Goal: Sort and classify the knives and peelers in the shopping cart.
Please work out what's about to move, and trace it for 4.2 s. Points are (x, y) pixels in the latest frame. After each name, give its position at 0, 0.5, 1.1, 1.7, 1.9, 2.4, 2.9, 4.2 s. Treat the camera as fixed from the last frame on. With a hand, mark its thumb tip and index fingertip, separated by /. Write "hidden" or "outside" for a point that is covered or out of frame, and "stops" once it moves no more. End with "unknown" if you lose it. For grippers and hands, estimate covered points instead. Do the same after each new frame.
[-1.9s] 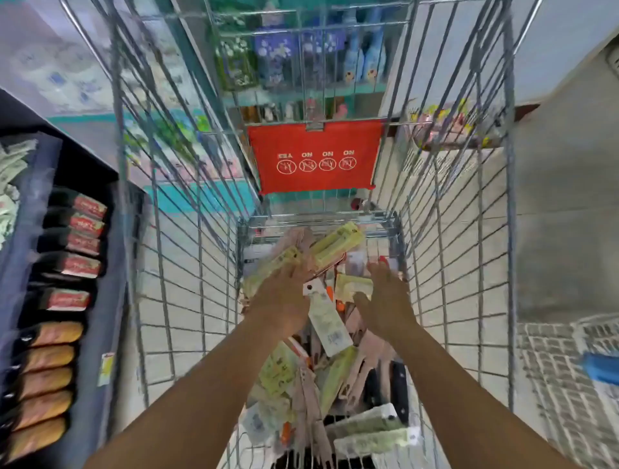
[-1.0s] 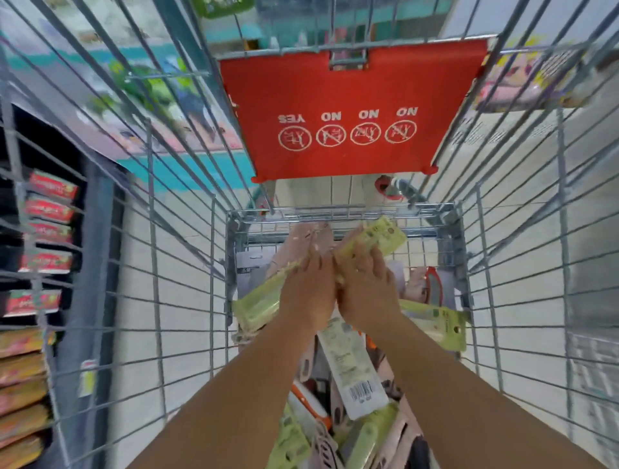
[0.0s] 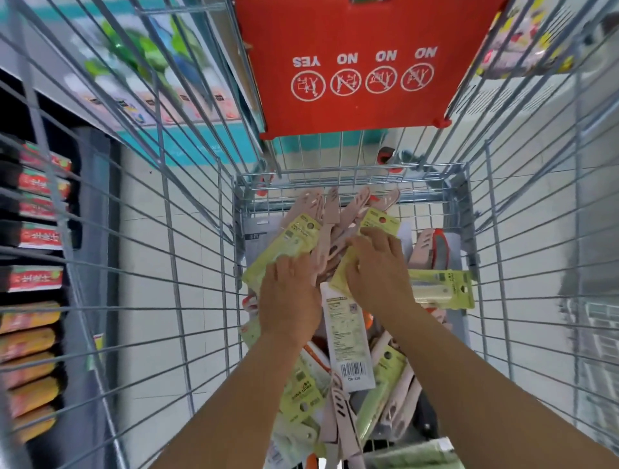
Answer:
yellow-green packaged fruit knife: (281, 252) (264, 283) (259, 325) (257, 323) (256, 321) (255, 318) (258, 321) (310, 293)
yellow-carded green folding knife: (366, 244) (352, 295) (353, 349) (357, 333) stops
bunch of pink sheathed knives: (319, 218) (317, 218) (311, 235) (310, 236) (309, 232) (309, 235) (310, 239) (314, 238)
left hand: (310, 278)/(306, 250) (331, 253)/(324, 223) (328, 282)/(313, 261) (309, 270)/(304, 258) (309, 269)/(306, 255) (307, 274)/(306, 258) (312, 282)/(308, 260) (310, 270)/(291, 263)
right hand: (353, 258)/(349, 237) (335, 250)/(332, 217) (340, 286)/(332, 255) (355, 221)/(354, 212) (338, 209)/(340, 216) (333, 227)/(337, 208) (332, 225)/(335, 221) (335, 254)/(327, 253)

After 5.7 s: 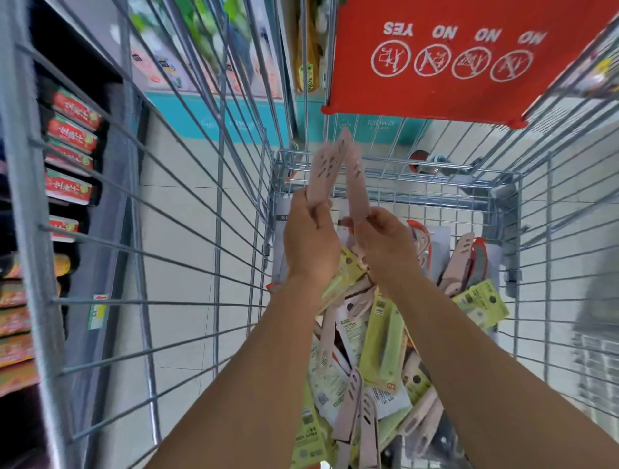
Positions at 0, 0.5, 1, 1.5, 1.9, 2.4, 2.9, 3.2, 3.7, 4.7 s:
yellow-green packaged fruit knife: (339, 278) (291, 254) (296, 244) (321, 228) (327, 229) (293, 294) (289, 280) stops
yellow-carded green folding knife: (384, 342) (384, 342) (384, 342) (384, 342) (385, 341) (393, 398) (407, 390) stops
bunch of pink sheathed knives: (338, 184) (327, 201) (318, 177) (324, 182) (341, 189) stops
bunch of pink sheathed knives: (370, 263) (370, 263) (370, 263) (370, 263) (370, 263) (370, 263) (370, 263) (370, 263) (383, 261) (335, 214)
left hand: (318, 200)/(322, 194) (333, 214)/(337, 208) (334, 217)/(331, 191) (335, 241)/(327, 217) (335, 260)/(332, 226) (312, 321)/(292, 289) (332, 301)/(323, 277) (327, 281)/(326, 264) (351, 275)/(346, 259) (333, 219)/(347, 228)
right hand: (357, 220)/(348, 217) (337, 216)/(335, 198) (356, 192)/(330, 165) (362, 209)/(344, 164) (381, 268)/(382, 231) (388, 312)/(398, 318) (396, 302)/(422, 284) (395, 294)/(407, 284) (392, 269)/(397, 285) (345, 228)/(336, 195)

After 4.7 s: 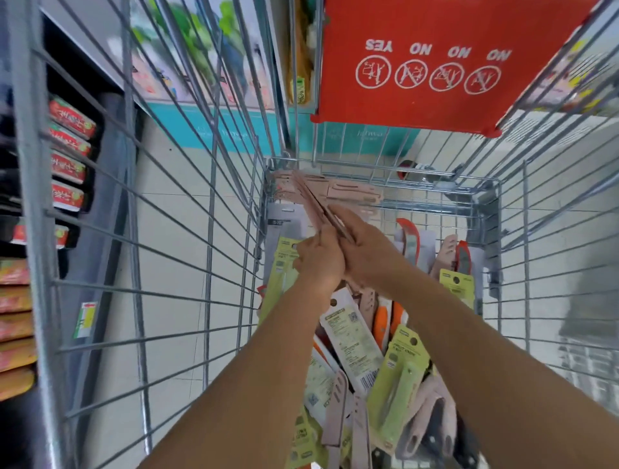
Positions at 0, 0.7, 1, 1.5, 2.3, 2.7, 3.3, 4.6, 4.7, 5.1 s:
yellow-carded green folding knife: (398, 389) (398, 389) (398, 389) (398, 389) (398, 389) (398, 389) (422, 438) (419, 227) (419, 211) (419, 211)
yellow-carded cream folding knife: (458, 293) (458, 293) (458, 293) (458, 293) (468, 336) (455, 343) (440, 379) (437, 219) (437, 208) (437, 208)
white-backed knife package with barcode: (352, 340) (352, 340) (352, 340) (354, 334) (377, 350) (374, 321) (387, 409) (367, 267) (373, 261) (416, 195)
bunch of pink sheathed knives: (324, 218) (308, 185) (315, 185) (323, 186) stops
left hand: (322, 223)/(336, 232) (323, 248)/(320, 212) (331, 251)/(325, 217) (359, 334)/(336, 277) (366, 324)/(368, 310) (362, 280)/(354, 272) (391, 385)/(392, 383) (356, 237)/(365, 245) (364, 233)/(373, 239) (382, 226)/(376, 206)
right hand: (333, 232)/(324, 200) (352, 207)/(317, 177) (358, 207)/(341, 175) (389, 339)/(431, 291) (448, 359)/(484, 342) (441, 361)/(455, 348) (423, 390)/(438, 368) unknown

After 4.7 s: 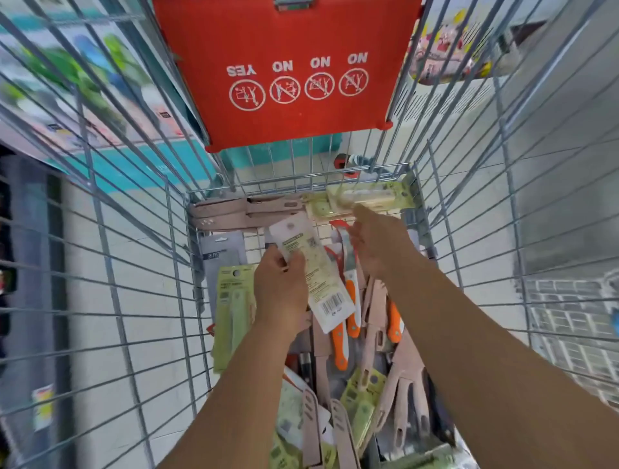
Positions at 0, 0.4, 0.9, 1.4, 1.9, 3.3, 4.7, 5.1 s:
yellow-green packaged fruit knife: (233, 316) (233, 316) (235, 299) (242, 288) (237, 346) (298, 222) (356, 186) (356, 186)
white-backed knife package with barcode: (312, 272) (335, 199) (371, 194) hidden hidden hidden hidden hidden
left hand: (294, 249)/(302, 254) (309, 237)/(300, 218) (263, 323)/(232, 279) (259, 315)/(222, 279) (269, 369)/(224, 347) (309, 249)/(294, 219) (327, 331)/(308, 306) (278, 352)/(267, 315)
right hand: (349, 210)/(348, 218) (364, 214)/(350, 201) (368, 213)/(354, 178) (276, 357)/(269, 326) (273, 384)/(278, 363) (370, 191)/(352, 171) (361, 321)/(361, 297) (337, 353)/(338, 312)

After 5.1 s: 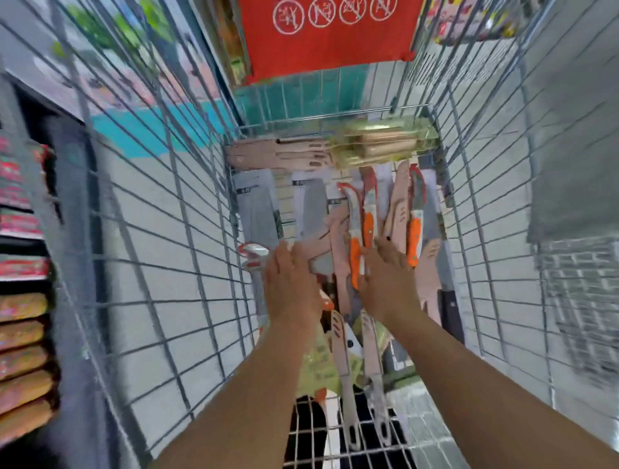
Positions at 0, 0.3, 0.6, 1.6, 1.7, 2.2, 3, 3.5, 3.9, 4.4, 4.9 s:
pink sheathed knife: (311, 249) (315, 252) (316, 234) (304, 225) (299, 225) (278, 197) (267, 172) stops
pink sheathed knife: (340, 261) (340, 248) (356, 247) (333, 243) (326, 233) (290, 206) (274, 152) (281, 156) stops
bunch of yellow-green knife packages: (317, 366) (317, 366) (317, 366) (317, 366) (317, 366) (317, 366) (317, 366) (317, 366) (317, 362) (316, 373) (325, 388)
orange-handled curved knife: (290, 276) (290, 276) (290, 276) (290, 276) (290, 276) (290, 276) (290, 276) (290, 276) (284, 280) (300, 299) (305, 310)
left hand: (306, 269)/(296, 238) (301, 264)/(299, 250) (300, 248)/(299, 239) (304, 242)/(309, 243) (302, 246)/(308, 248) (299, 207)/(309, 201) (290, 247)/(276, 225) (301, 288)/(268, 258) (301, 305)/(268, 286) (311, 325)/(264, 299) (330, 342)/(309, 332)
right hand: (359, 272)/(360, 239) (336, 279)/(349, 255) (353, 266)/(368, 245) (341, 265)/(342, 261) (334, 245)/(334, 248) (300, 211)/(285, 191) (310, 162)/(270, 139) (299, 266)/(299, 242) (310, 286)/(311, 278) (338, 317)/(345, 305) (384, 326)/(368, 325)

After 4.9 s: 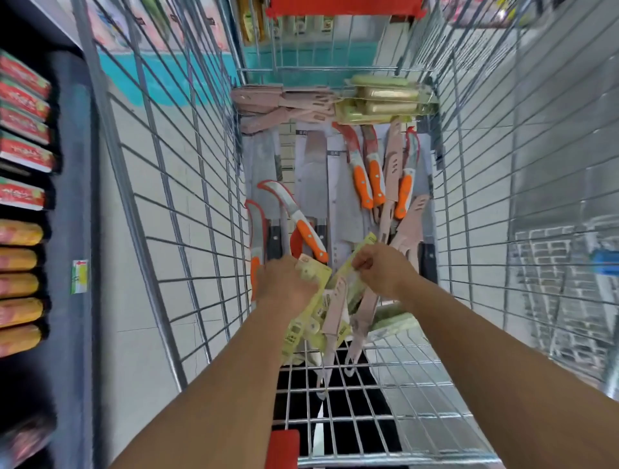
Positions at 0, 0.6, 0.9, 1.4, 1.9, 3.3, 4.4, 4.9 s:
bunch of yellow-green knife packages: (308, 305) (309, 293) (297, 261) (313, 212) (351, 169) (406, 86) (394, 91) (394, 91)
orange-handled curved knife: (357, 167) (357, 167) (357, 167) (357, 167) (357, 167) (357, 167) (355, 149) (342, 206)
orange-handled curved knife: (373, 164) (373, 164) (373, 164) (373, 164) (373, 164) (373, 164) (370, 141) (356, 200)
left hand: (316, 274)/(297, 266) (313, 283)/(299, 264) (303, 238)/(280, 229) (297, 193)/(297, 190) (356, 147)/(353, 135) (381, 82)/(380, 63) (377, 179)/(373, 152) (357, 245)/(359, 213)
right hand: (367, 266)/(353, 266) (352, 267)/(350, 246) (333, 241)/(341, 237) (326, 212)/(318, 217) (365, 161)/(342, 167) (411, 93)/(406, 92) (388, 141)/(380, 145) (363, 210)/(358, 194)

